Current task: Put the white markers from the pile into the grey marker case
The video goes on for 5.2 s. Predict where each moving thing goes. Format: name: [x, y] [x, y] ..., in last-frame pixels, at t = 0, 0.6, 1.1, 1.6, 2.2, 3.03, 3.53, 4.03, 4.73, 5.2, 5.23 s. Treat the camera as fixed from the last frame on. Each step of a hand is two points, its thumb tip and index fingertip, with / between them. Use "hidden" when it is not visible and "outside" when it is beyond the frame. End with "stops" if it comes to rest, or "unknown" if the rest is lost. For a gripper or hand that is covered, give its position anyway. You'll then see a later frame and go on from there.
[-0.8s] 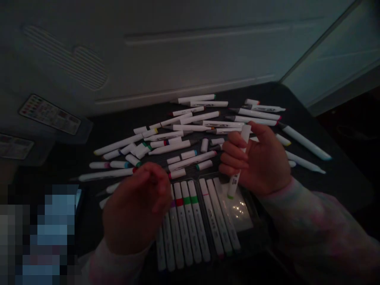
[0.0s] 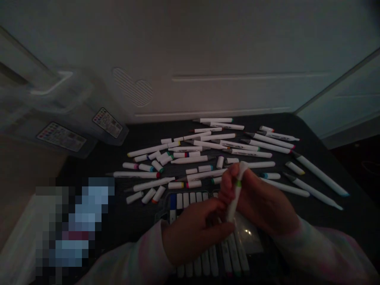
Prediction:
white marker with lime-green tip: [235, 199] [237, 209] [228, 221] [212, 188] [226, 182] [271, 154] [292, 145] [287, 152] [278, 166] [254, 176] [252, 176]
white marker cap with green rim: [242, 172] [260, 147] hidden hidden hidden hidden hidden hidden hidden hidden hidden
white marker with dark band: [192, 137] [192, 137] [192, 137] [192, 137] [192, 137] [192, 137] [186, 135] [198, 119] [229, 173] [220, 184] [221, 186]
left hand: [235, 229]/[234, 223] [240, 246]/[239, 231] [233, 255]/[239, 238] [218, 208]/[220, 199] [214, 200]/[215, 197] unknown
right hand: [243, 171]/[235, 178] [262, 150]/[250, 146] [208, 164]/[202, 158] [223, 163]/[216, 160] [223, 170]/[218, 180] [281, 133]/[266, 150] [303, 125]/[296, 140] unknown

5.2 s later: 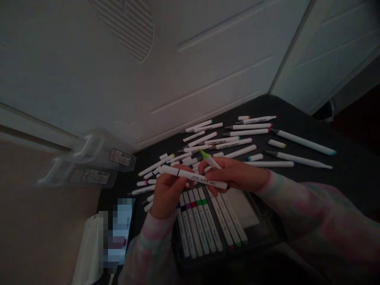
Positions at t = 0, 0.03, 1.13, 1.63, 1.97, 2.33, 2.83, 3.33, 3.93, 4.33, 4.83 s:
white marker with lime-green tip: [214, 165] [213, 165] [211, 164] [216, 154] [215, 152] [220, 153] [221, 163] [222, 175] stops
white marker with dark band: [194, 177] [195, 178] [213, 193] [217, 198] [213, 200] [242, 222] [235, 233] [234, 223] [229, 212] stops
left hand: [186, 178]/[190, 174] [186, 177]/[190, 175] [216, 194]/[217, 201] [223, 200]/[226, 198] [224, 207]/[227, 206] [252, 235]/[254, 237] [240, 238]/[241, 232] [236, 233]/[232, 214] [226, 240]/[230, 225] [225, 239]/[230, 231] [245, 248]/[241, 222]
right hand: [205, 178]/[202, 177] [204, 178]/[202, 178] [203, 179]/[202, 180] [206, 168]/[211, 171] [211, 150]/[204, 159] [215, 154]/[212, 156] [214, 169]/[208, 164] [220, 191]/[222, 191] [220, 189]/[223, 187] [220, 186]/[220, 187] [221, 185]/[220, 189]

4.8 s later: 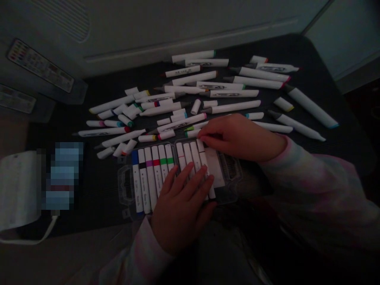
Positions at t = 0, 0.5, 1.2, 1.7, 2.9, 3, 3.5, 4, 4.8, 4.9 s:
white marker with dark band: [206, 168] [206, 167] [206, 168] [195, 177] stops
white marker with green end: [189, 157] [189, 157] [189, 157] [188, 168] [189, 168] [190, 166] [218, 146] hidden hidden hidden
left hand: [211, 202]/[213, 179] [208, 198]/[214, 180] [203, 201]/[209, 194] [187, 195]/[195, 188] [190, 189]/[195, 179] [191, 189]/[193, 178] [213, 177]/[208, 172] [204, 187]/[206, 177] [188, 191]/[196, 176] [185, 192]/[192, 176]
right hand: [203, 140]/[200, 145] [204, 138]/[198, 142] [204, 139]/[199, 142] [190, 150]/[184, 146] [187, 146]/[185, 145] [189, 141]/[187, 138] [211, 100]/[210, 100] [200, 137]/[201, 141] [197, 147]/[193, 137] [195, 148]/[191, 139]

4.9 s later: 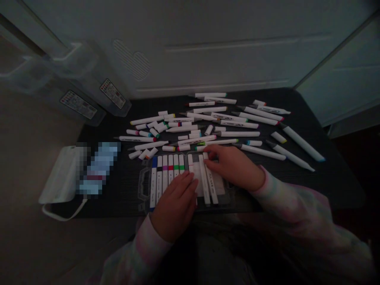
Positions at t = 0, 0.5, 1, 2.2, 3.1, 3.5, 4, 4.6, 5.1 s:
white marker with green end: hidden [235, 182] hidden hidden hidden [226, 173] [217, 180] stops
white marker with pale pink band: [204, 179] [202, 178] [199, 177] [197, 178] [198, 177] [199, 172] stops
left hand: [194, 195]/[200, 183] [191, 199]/[195, 186] [197, 207]/[201, 195] [197, 205]/[203, 189] [199, 205]/[203, 187] [203, 211]/[202, 184] [203, 211]/[201, 184] [208, 210]/[208, 186] [207, 209]/[208, 185]
right hand: [206, 160]/[203, 154] [200, 159]/[201, 151] [195, 160]/[195, 154] [197, 162]/[194, 156] [198, 163]/[194, 157] [208, 152]/[204, 141] [211, 158]/[204, 153] [214, 153]/[207, 146] [211, 150]/[214, 151]

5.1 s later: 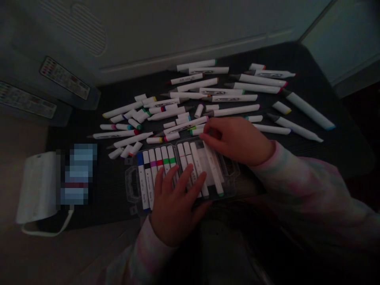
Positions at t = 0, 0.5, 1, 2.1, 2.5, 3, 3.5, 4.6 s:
white marker with green end: [213, 169] [213, 169] [210, 170] [206, 169] stops
left hand: [206, 200]/[204, 175] [206, 200]/[204, 175] [206, 200]/[200, 172] [208, 209]/[215, 188] [210, 219]/[220, 199] [210, 217]/[218, 197] [209, 215]/[218, 196] [206, 203]/[213, 184]
right hand: [202, 135]/[206, 136] [201, 144]/[203, 140] [202, 140]/[201, 138] [204, 139]/[195, 141] [203, 143]/[195, 141] [202, 145]/[195, 142] [202, 146]/[194, 144] [203, 137]/[194, 137]

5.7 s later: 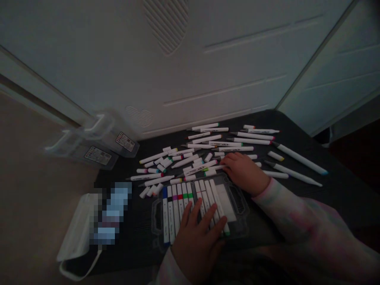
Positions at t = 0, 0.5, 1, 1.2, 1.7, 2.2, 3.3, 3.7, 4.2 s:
white marker with lime-green tip: [221, 167] [223, 154] [232, 148] [232, 146] [248, 140] [246, 139] [226, 155] [220, 161] [228, 169]
white marker with brown end: [199, 135] [199, 135] [199, 135] [199, 135] [199, 135] [199, 135] [206, 169] [217, 178] [226, 189]
right hand: [224, 167]/[221, 167] [225, 157]/[222, 155] [232, 151]/[229, 147] [233, 151]/[230, 147] [246, 143]/[245, 138] [246, 143]/[243, 139] [220, 169]/[216, 169] [222, 166]/[218, 165] [234, 170]/[221, 169]

